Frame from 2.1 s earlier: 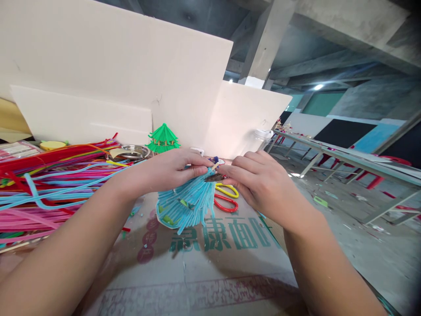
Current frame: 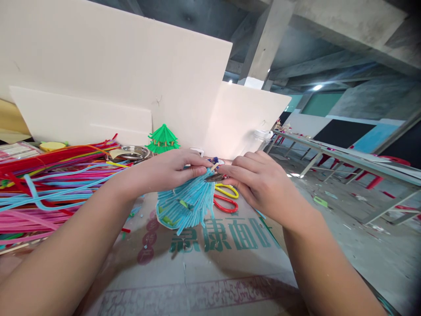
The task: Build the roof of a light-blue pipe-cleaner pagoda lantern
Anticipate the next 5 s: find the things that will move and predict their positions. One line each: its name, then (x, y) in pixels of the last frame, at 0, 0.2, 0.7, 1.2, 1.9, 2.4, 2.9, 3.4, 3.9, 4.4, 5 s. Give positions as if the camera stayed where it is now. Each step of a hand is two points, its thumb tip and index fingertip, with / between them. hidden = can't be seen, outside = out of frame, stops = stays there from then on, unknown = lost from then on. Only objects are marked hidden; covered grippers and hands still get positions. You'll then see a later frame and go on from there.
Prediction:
light-blue pipe-cleaner pagoda lantern: (186, 200) (187, 199) (186, 199) (186, 200) (187, 200) (186, 200) (186, 200) (186, 200) (186, 200) (183, 186) (184, 186)
dark-handled cutting pliers: (218, 178) (219, 177) (219, 178) (218, 178) (219, 178) (219, 177) (219, 177) (220, 177) (219, 178) (233, 180) (249, 181)
left hand: (209, 171)/(218, 172) (209, 171)/(218, 171) (209, 172)/(219, 172) (208, 171)/(218, 172) (210, 172)/(220, 172) (209, 171)/(218, 171) (209, 171)/(220, 173) (208, 171)/(219, 172) (209, 171)/(219, 172) (194, 154)/(199, 156) (184, 161)/(190, 152)
right hand: (225, 181)/(217, 172) (225, 181)/(217, 171) (225, 182)/(217, 172) (223, 182)/(216, 172) (224, 181)/(217, 172) (226, 181)/(217, 170) (225, 180)/(217, 172) (225, 181)/(217, 171) (225, 182)/(217, 172) (225, 165)/(220, 159) (207, 187)/(201, 180)

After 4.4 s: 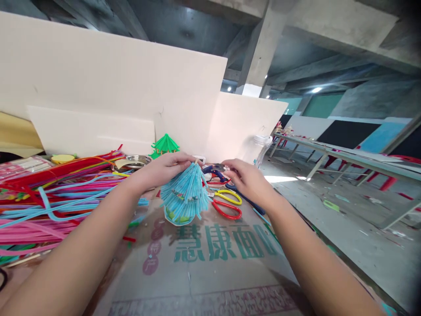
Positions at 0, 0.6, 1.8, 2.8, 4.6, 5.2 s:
light-blue pipe-cleaner pagoda lantern: (185, 194) (187, 194) (190, 194) (184, 191) (175, 183) (177, 184)
dark-handled cutting pliers: (234, 187) (247, 187) stops
left hand: (196, 163)/(200, 164) (186, 170)/(191, 160) (200, 190)/(197, 150) (201, 162)/(195, 167) (184, 175)/(185, 139) (179, 186)/(186, 163)
right hand: (226, 172)/(221, 166) (209, 193)/(203, 187) (218, 180)/(215, 181) (193, 191)/(187, 200) (224, 192)/(221, 188) (212, 174)/(213, 171)

